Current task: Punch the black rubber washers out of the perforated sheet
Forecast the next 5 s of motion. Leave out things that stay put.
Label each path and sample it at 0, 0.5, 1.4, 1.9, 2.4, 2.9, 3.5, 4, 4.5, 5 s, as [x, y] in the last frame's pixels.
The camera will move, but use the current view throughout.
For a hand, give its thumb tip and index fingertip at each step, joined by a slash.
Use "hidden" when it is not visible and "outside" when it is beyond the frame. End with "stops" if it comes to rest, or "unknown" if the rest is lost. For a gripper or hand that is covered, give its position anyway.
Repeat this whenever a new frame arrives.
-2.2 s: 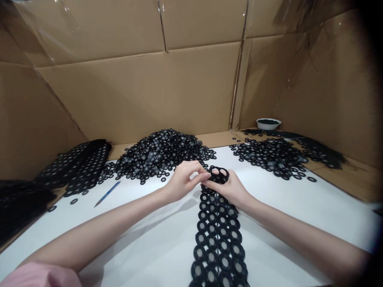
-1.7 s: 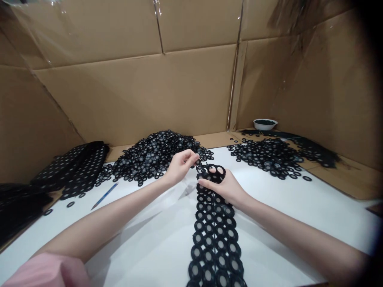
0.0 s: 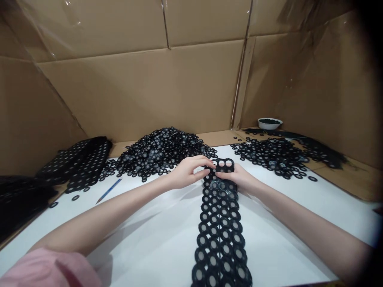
left hand: [210, 171]/[218, 170] [207, 168]/[216, 160] [211, 173]/[215, 166] [212, 169]/[212, 173] [211, 167]/[211, 174] [209, 166]/[212, 175] [212, 176]/[213, 167] [197, 140]/[202, 143] [222, 173]/[223, 166] [220, 170]/[220, 172]
right hand: [215, 174]/[213, 169] [216, 172]/[213, 166] [215, 176]/[208, 167] [214, 176]/[209, 171] [214, 175]/[209, 170] [213, 179]/[207, 175] [213, 176]/[207, 168] [213, 177]/[206, 171] [214, 178]/[208, 171] [213, 179]/[211, 179]

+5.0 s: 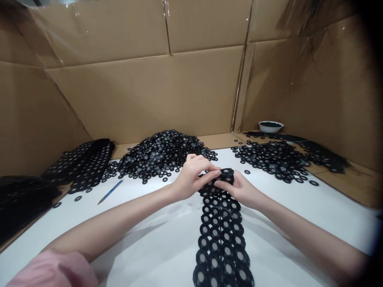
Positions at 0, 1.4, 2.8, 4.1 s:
left hand: [219, 173]/[219, 175] [210, 170]/[215, 168] [196, 147]/[199, 146] [215, 169]/[220, 164]
right hand: [212, 182]/[210, 182] [214, 174]/[216, 179] [216, 172]/[209, 171] [217, 170]/[216, 176]

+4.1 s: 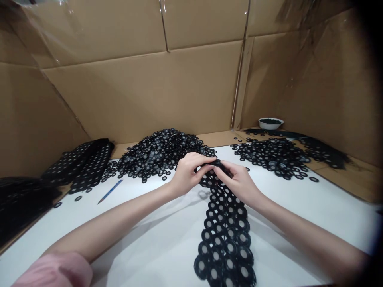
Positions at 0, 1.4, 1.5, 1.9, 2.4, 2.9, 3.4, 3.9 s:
black perforated rubber sheet: [227, 222] [227, 216] [227, 212] [226, 212] [224, 216] [224, 221] [221, 227] [195, 234]
left hand: [213, 167]/[219, 161] [230, 142]/[231, 140] [237, 141]/[239, 141] [216, 124]/[221, 122] [205, 172]/[211, 158] [209, 174]/[215, 167] [198, 182]/[208, 174] [161, 177]/[177, 169]
right hand: [216, 168]/[215, 174] [212, 174]/[209, 178] [215, 168]/[208, 171] [223, 160]/[212, 163] [221, 166]/[212, 164] [210, 180]/[208, 173] [201, 186]/[203, 184] [168, 184]/[170, 179]

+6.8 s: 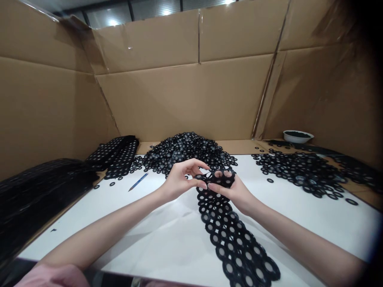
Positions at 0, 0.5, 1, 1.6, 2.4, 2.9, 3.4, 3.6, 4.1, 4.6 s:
left hand: [210, 186]/[208, 169] [209, 185]/[206, 176] [210, 183]/[212, 174] [204, 180]/[215, 176] [186, 139]/[186, 135] [188, 150]/[193, 143] [206, 180]/[209, 165] [208, 184]/[214, 171] [207, 179]/[212, 172] [207, 183]/[213, 172]
right hand: [209, 185]/[213, 178] [208, 186]/[212, 182] [208, 190]/[203, 183] [207, 187]/[199, 185] [205, 186]/[206, 180] [213, 175]/[209, 174] [220, 164]/[209, 168] [221, 165]/[208, 171] [208, 189]/[205, 185] [210, 192]/[205, 181]

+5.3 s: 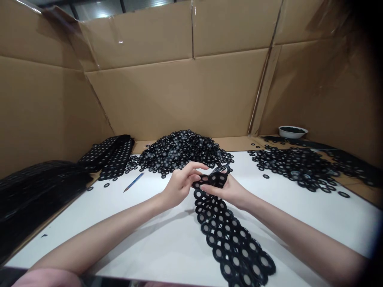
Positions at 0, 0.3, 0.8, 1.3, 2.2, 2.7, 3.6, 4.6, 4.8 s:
left hand: [198, 175]/[206, 169] [198, 174]/[207, 164] [205, 179]/[212, 171] [204, 186]/[208, 171] [201, 177]/[203, 165] [205, 183]/[209, 171] [180, 145]/[180, 140] [206, 175]/[216, 171] [207, 175]/[217, 166]
right hand: [202, 187]/[197, 179] [202, 183]/[198, 174] [203, 183]/[200, 172] [207, 186]/[200, 177] [204, 187]/[198, 184] [205, 182]/[201, 176] [208, 180]/[200, 174] [204, 186]/[203, 187] [204, 183]/[201, 184]

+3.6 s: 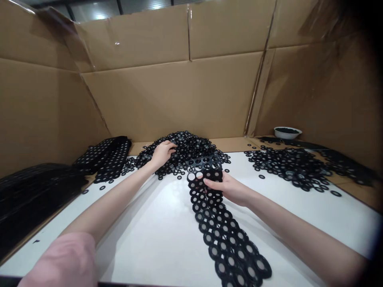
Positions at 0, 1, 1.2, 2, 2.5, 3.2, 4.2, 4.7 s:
black perforated rubber sheet: [218, 223] [220, 227] [220, 227] [221, 228] [218, 225] [220, 220] [213, 217] [213, 216]
left hand: [177, 147]/[177, 142] [202, 176]/[212, 172] [204, 176]/[213, 167] [207, 178]/[216, 174] [186, 145]/[186, 141] [189, 152]/[192, 149] [203, 182]/[206, 170] [202, 181]/[205, 170]
right hand: [205, 181]/[197, 175] [201, 187]/[199, 188] [201, 185]/[198, 185] [199, 189]/[199, 189] [199, 188]/[197, 187] [208, 171]/[207, 173] [203, 187]/[199, 184] [203, 187]/[200, 187]

